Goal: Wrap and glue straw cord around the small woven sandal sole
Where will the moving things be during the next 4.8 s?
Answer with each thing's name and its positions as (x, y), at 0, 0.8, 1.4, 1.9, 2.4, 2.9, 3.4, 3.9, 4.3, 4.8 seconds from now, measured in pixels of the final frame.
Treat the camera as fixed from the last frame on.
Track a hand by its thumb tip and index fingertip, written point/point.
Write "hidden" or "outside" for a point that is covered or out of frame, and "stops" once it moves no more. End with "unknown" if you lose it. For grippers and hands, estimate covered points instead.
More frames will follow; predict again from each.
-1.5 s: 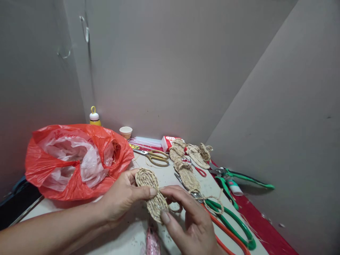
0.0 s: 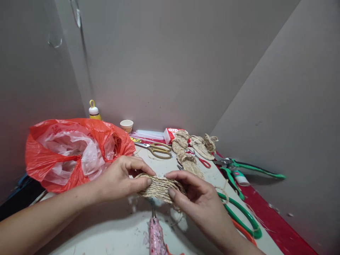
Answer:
small woven straw sandal sole: (159, 189) (166, 174) (161, 183) (161, 185) (165, 194) (159, 207) (153, 212) (160, 211) stops
left hand: (153, 182)/(157, 183) (159, 191)/(166, 169) (164, 189)/(161, 185) (165, 191)/(161, 189) (168, 209)/(168, 175) (162, 195)/(161, 187) (156, 196)/(152, 193) (161, 204)/(158, 190) (147, 221)/(158, 199) (148, 223)/(157, 204)
right hand: (170, 189)/(166, 180) (179, 177)/(181, 172) (177, 184)/(174, 186) (171, 205)/(173, 190) (174, 207)/(176, 194) (170, 216)/(165, 199) (165, 222)/(163, 204) (169, 220)/(166, 199) (172, 221)/(171, 199) (172, 227)/(172, 197)

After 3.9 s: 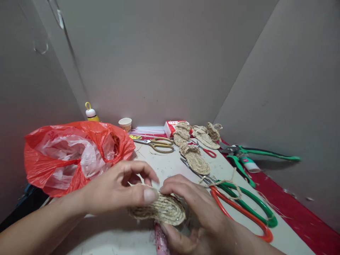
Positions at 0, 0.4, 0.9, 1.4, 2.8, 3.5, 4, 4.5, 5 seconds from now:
small woven straw sandal sole: (158, 209) (157, 205) (157, 208) (163, 184) (162, 173) (166, 171) (163, 176) stops
left hand: (157, 202)/(156, 187) (146, 221)/(156, 196) (146, 223)/(155, 202) (163, 204)/(156, 158) (159, 178)/(153, 177) (158, 177)/(152, 173) (157, 176)/(155, 179) (159, 179)/(155, 184) (159, 179)/(154, 183)
right hand: (170, 217)/(163, 196) (173, 219)/(168, 196) (173, 225)/(168, 194) (173, 183)/(173, 183) (172, 175)/(173, 180) (175, 173)/(176, 177) (170, 177)/(174, 184) (171, 181)/(175, 187) (170, 178)/(172, 185)

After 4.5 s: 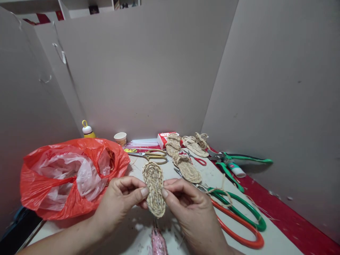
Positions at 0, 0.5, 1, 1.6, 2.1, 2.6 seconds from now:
small woven straw sandal sole: (154, 188) (154, 188) (150, 195) (145, 224) (151, 217) (149, 210)
left hand: (150, 189)/(148, 195) (150, 190)/(147, 194) (131, 162)/(135, 161) (133, 179)/(135, 162) (155, 218)/(150, 209) (151, 209)/(145, 201)
right hand: (162, 190)/(165, 196) (160, 188)/(163, 194) (161, 193)/(161, 197) (158, 217)/(158, 225) (157, 213)/(157, 219) (160, 205)/(151, 208)

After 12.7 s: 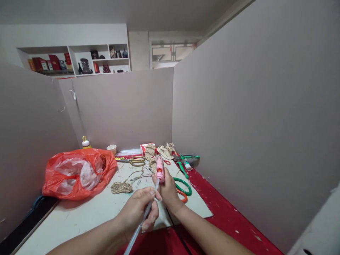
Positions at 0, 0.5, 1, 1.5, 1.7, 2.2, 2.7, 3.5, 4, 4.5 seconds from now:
pink hot glue gun: (160, 170) (162, 169) (161, 174) (166, 174) (165, 176) (167, 174) (167, 174) (167, 172) (166, 172) (162, 178)
translucent glue stick: (142, 221) (140, 216) (152, 193) (156, 197) (156, 195) (154, 197) (146, 214) (143, 215) (143, 213) (142, 216)
left hand: (157, 190)/(160, 195) (156, 186)/(158, 192) (154, 187)/(159, 202) (157, 195)/(159, 209) (155, 192)/(162, 209) (156, 194)/(159, 208) (154, 187)/(161, 207) (154, 186)/(159, 205) (155, 189)/(158, 202) (152, 189)/(159, 202)
right hand: (153, 174)/(154, 167) (154, 174)/(156, 168) (155, 178)/(161, 179) (161, 176)/(162, 176) (160, 177)/(161, 178) (162, 176)/(163, 172) (160, 176)/(162, 174) (160, 175)/(163, 177) (158, 175)/(162, 179) (155, 180)/(160, 183)

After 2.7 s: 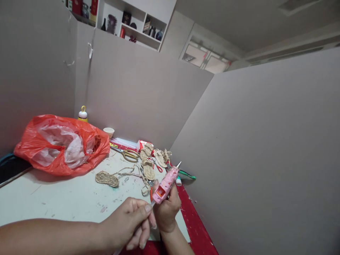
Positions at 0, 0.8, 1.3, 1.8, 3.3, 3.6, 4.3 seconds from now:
pink hot glue gun: (166, 185) (166, 183) (165, 183) (159, 187) (159, 180) stops
translucent glue stick: (135, 229) (132, 231) (132, 228) (130, 229) (131, 228) (122, 227) (132, 225)
left hand: (154, 201)/(155, 226) (155, 201)/(154, 224) (154, 203)/(154, 221) (149, 200)/(153, 218) (158, 205)/(148, 217) (159, 203)/(149, 217) (152, 186)/(152, 204)
right hand: (157, 184)/(160, 183) (157, 183)/(159, 186) (155, 182)/(158, 188) (150, 186)/(154, 191) (154, 179)/(158, 173) unknown

